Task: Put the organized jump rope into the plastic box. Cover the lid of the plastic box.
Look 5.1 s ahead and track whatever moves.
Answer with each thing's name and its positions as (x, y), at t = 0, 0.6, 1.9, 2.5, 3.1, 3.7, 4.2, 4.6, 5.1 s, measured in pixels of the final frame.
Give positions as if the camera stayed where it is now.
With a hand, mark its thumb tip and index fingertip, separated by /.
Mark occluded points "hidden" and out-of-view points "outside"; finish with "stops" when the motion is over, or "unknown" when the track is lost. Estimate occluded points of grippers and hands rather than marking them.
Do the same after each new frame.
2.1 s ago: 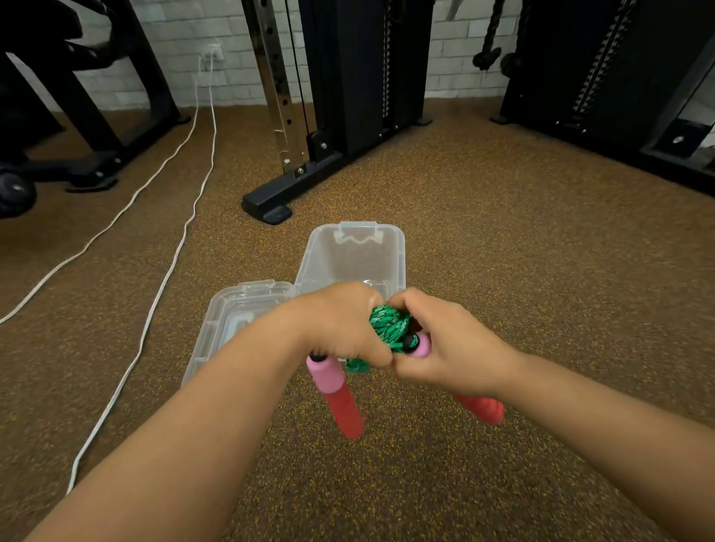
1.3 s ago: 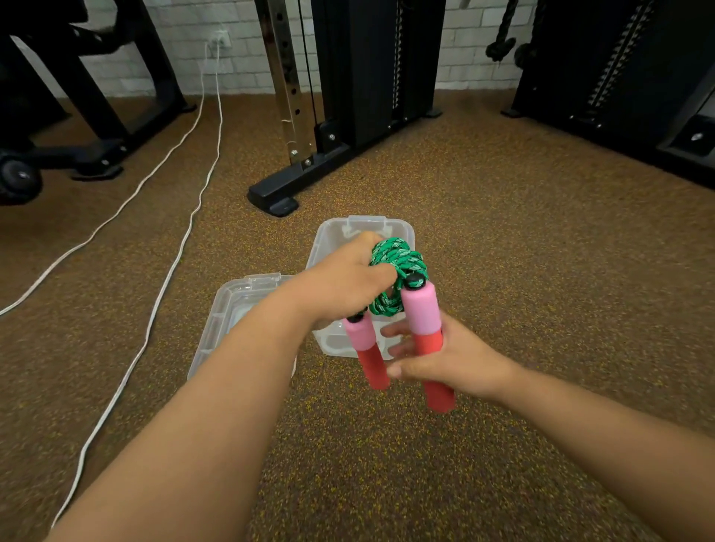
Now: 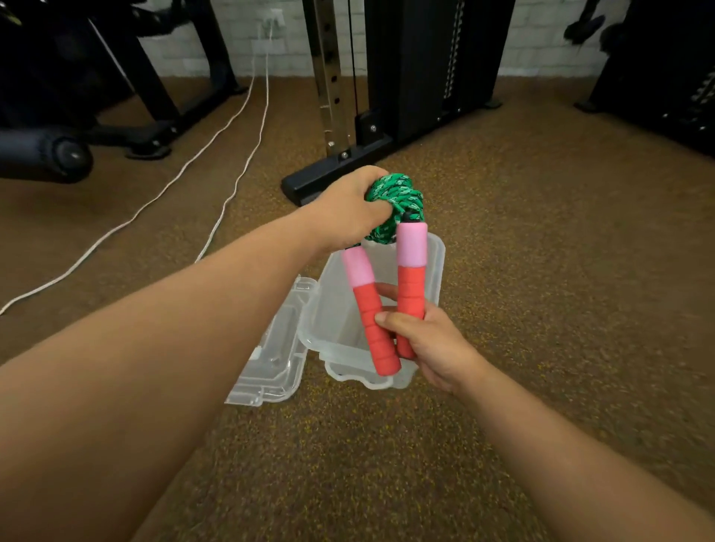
green jump rope with red and pink handles: (391, 268) (380, 267) (376, 311) (364, 359) stops
clear plastic box: (369, 311) (369, 311) (369, 311) (363, 299) (355, 348) (357, 361) stops
clear plastic lid with handle: (277, 349) (277, 349) (277, 349) (277, 349) (277, 349) (277, 349) (277, 349) (277, 349) (196, 353)
left hand: (390, 208)/(399, 188) (385, 227)/(396, 219) (381, 295)/(382, 283) (319, 280)/(326, 263) (303, 337)/(309, 315) (259, 377)/(268, 341) (231, 413)/(253, 374) (221, 402)/(246, 373) (188, 407)/(222, 374)
right hand: (375, 318)/(372, 290) (364, 305)/(369, 296) (384, 317)/(396, 298) (419, 312)/(436, 278) (423, 356)/(435, 312) (365, 345)/(370, 299) (227, 413)/(201, 374) (253, 427)/(246, 375) (267, 418)/(239, 384)

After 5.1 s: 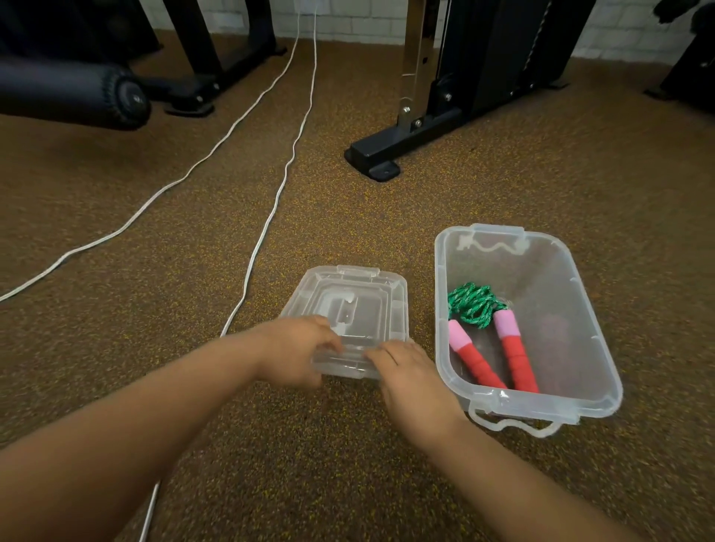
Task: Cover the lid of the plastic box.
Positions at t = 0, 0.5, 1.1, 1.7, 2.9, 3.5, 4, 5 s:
clear plastic lid with handle: (349, 316) (347, 275) (433, 223) (503, 299) (490, 309) (501, 309) (505, 311) (509, 312)
left hand: (323, 376)/(348, 343) (295, 277)/(304, 246) (387, 199)/(389, 198) (477, 262)/(470, 258) (467, 270)/(442, 271) (485, 480)/(516, 360) (504, 441)/(523, 363) (533, 392)/(541, 339)
right hand: (395, 393)/(363, 355) (411, 273)/(399, 246) (535, 242)/(532, 207) (616, 285)/(590, 290) (580, 291)/(573, 286) (559, 462)/(561, 367) (567, 442)/(564, 370) (587, 406)/(564, 364)

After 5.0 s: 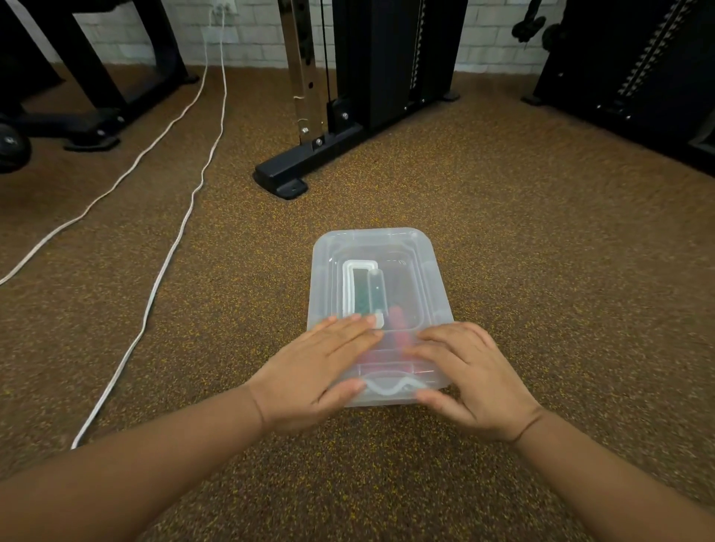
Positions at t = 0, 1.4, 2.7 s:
left hand: (368, 376)/(384, 328) (356, 217)/(351, 229) (379, 255)/(356, 228)
right hand: (415, 380)/(407, 346) (389, 216)/(398, 229) (393, 250)/(404, 221)

